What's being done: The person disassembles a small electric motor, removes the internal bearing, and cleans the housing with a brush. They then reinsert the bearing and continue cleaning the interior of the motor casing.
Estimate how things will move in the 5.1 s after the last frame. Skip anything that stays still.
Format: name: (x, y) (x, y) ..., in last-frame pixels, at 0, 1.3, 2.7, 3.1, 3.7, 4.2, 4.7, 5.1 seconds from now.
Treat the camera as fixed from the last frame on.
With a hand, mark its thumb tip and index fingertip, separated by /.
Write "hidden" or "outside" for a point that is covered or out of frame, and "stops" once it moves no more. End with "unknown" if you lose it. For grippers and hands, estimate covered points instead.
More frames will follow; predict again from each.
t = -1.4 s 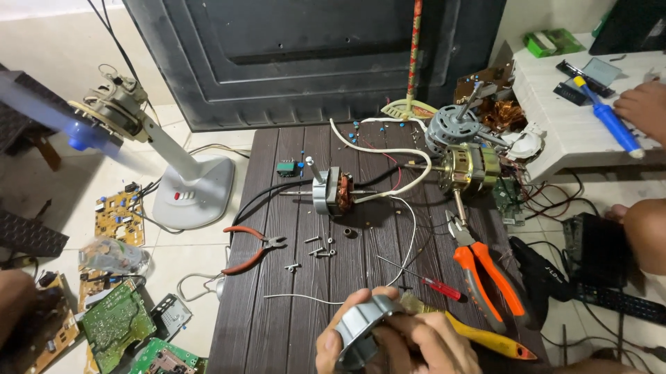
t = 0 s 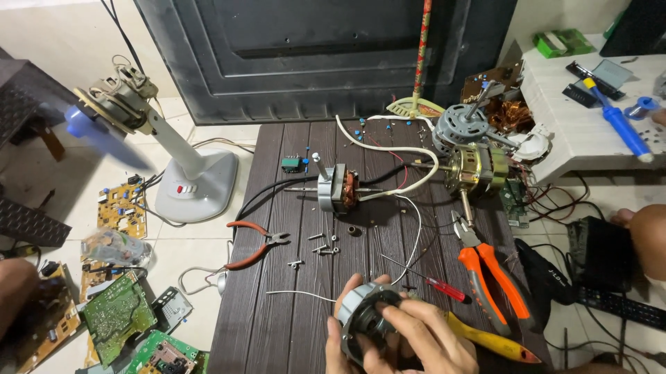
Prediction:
gray motor end housing: (369, 322) (364, 321) (367, 321) (353, 318) (309, 315) stops
round silver bearing cap: (381, 323) (374, 325) hidden (403, 318) (406, 263) (381, 289) (375, 289) (362, 267)
black star-shaped bearing retainer: hidden hidden hidden (366, 326) (320, 313) stops
left hand: (328, 321)/(358, 281) (323, 312)/(353, 279) (321, 322)/(356, 282) (311, 317)/(342, 281) (269, 324)/(297, 281) (276, 318)/(300, 279) stops
right hand: (375, 338)/(381, 308) (366, 338)/(370, 308) (377, 342)/(386, 329) (373, 323)/(367, 324) (403, 280)/(377, 252) (378, 311)/(363, 276) (370, 312)/(365, 281) (357, 292)/(352, 257)

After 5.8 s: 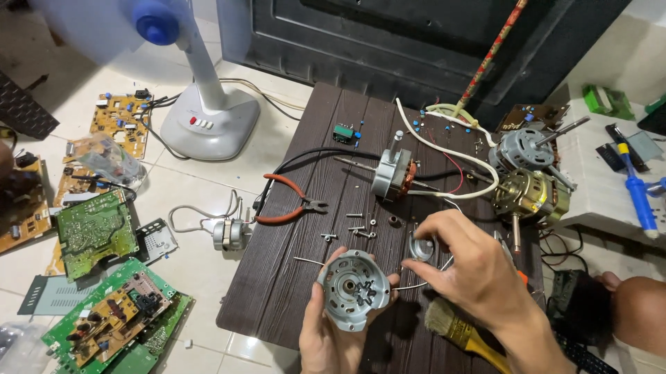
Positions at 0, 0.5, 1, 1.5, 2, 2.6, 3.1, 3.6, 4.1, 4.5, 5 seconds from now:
gray motor end housing: (353, 289) (351, 288) (334, 292) (348, 291) (350, 290) (350, 287) (351, 287) (352, 287) (352, 289) stops
black star-shaped bearing retainer: (365, 293) (365, 293) (349, 289) (363, 292) (370, 293) (352, 283) (350, 284) (348, 284) (348, 286) (350, 288) hidden
left hand: (316, 283)/(345, 250) (314, 284)/(343, 252) (282, 296)/(323, 254) (298, 295)/(336, 251) (302, 291)/(340, 250) (307, 286)/(341, 248) (307, 285)/(342, 249) (307, 285)/(341, 249) (307, 285)/(344, 251) (357, 298)/(349, 251) (360, 289)/(350, 255)
right hand: (406, 266)/(421, 238) (403, 271)/(407, 237) (410, 261)/(413, 221) (364, 313)/(359, 302) (373, 299)/(370, 294) (359, 281)/(358, 281) (359, 296)/(354, 272) (360, 291)/(351, 275) (358, 296)/(353, 281) (365, 303)/(357, 281) (365, 300)/(357, 279)

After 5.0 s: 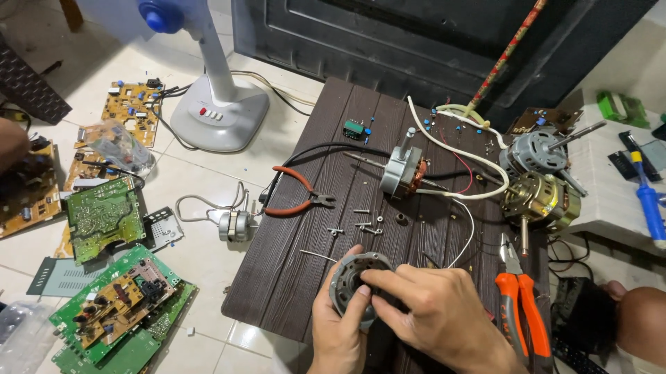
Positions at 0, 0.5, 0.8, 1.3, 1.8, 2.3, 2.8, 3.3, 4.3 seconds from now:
round silver bearing cap: hidden hidden hidden hidden (464, 292) (469, 279) hidden hidden (400, 283)
right hand: (372, 295)/(365, 274) (374, 295)/(372, 276) (375, 291)/(371, 274) (375, 292)/(372, 272) (448, 298)/(440, 265) (445, 276)/(437, 269) (433, 267)/(435, 258) (377, 275)/(373, 267) (401, 309)/(405, 273)

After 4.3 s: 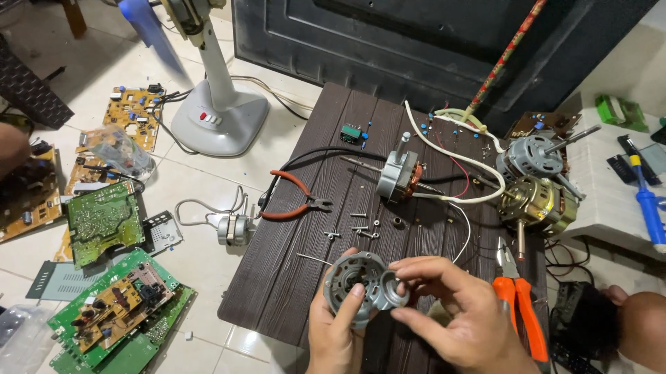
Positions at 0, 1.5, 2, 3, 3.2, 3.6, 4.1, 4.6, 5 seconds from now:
round silver bearing cap: (394, 288) (361, 287) (361, 287) (363, 284) (363, 285) (360, 287) (358, 287) (359, 286) hidden
left hand: (361, 286)/(354, 252) (329, 282)/(354, 251) (331, 281)/(356, 250) (331, 280)/(356, 250) (331, 280)/(355, 250) (333, 280)/(356, 250) (328, 279)/(355, 250) (341, 280)/(354, 247) (360, 285)/(351, 249)
right hand: (396, 315)/(399, 278) (365, 300)/(346, 278) (366, 296)/(349, 280) (367, 301)/(359, 279) (367, 302)/(360, 281) (364, 303)/(352, 281) (359, 299)/(350, 284) (372, 287)/(353, 281) (406, 295)/(358, 273)

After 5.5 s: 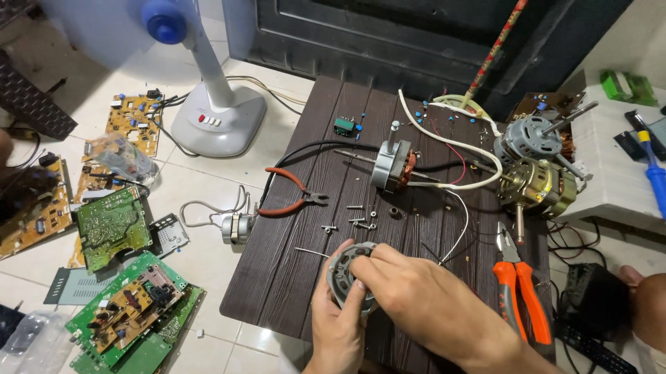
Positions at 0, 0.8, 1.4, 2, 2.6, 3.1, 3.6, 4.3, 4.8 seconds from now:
gray motor end housing: (357, 277) (363, 290) (375, 292) (377, 287) (381, 285) (381, 284) (373, 277) stops
round silver bearing cap: hidden (363, 292) (374, 297) (377, 284) (380, 284) (379, 281) (372, 274) stops
red-handled screwdriver: hidden (485, 299) (485, 299) (485, 299) (485, 299) (485, 299) (454, 299) (407, 300) (397, 297)
left hand: (363, 276)/(348, 243) (368, 289)/(356, 257) (379, 294)/(370, 260) (386, 293)/(371, 250) (388, 292)/(372, 249) (385, 290)/(373, 248) (378, 282)/(361, 243) stops
right hand: (373, 288)/(366, 287) (378, 289)/(380, 263) (395, 293)/(385, 266) (389, 293)/(381, 261) (384, 285)/(386, 254) (382, 283)/(392, 248) (453, 266)/(457, 249) (412, 305)/(403, 289) (406, 311)/(396, 293)

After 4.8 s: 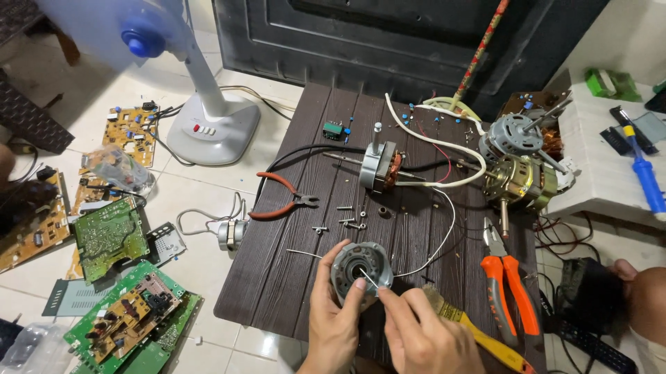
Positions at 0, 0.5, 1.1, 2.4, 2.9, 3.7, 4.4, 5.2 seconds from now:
gray motor end housing: (360, 272) (361, 269) (360, 269) (357, 271) (357, 272) (361, 278) (364, 282) (362, 286)
red-handled screwdriver: (382, 292) (378, 288) (383, 286) (383, 290) (385, 288) (430, 295) (415, 283) (413, 285)
right hand: (392, 306)/(382, 288) (384, 303)/(377, 284) (389, 298)/(382, 282) (397, 299)/(385, 285) (396, 299)/(386, 285) (409, 281)/(407, 276) (377, 279)/(380, 264) (376, 284)/(378, 266)

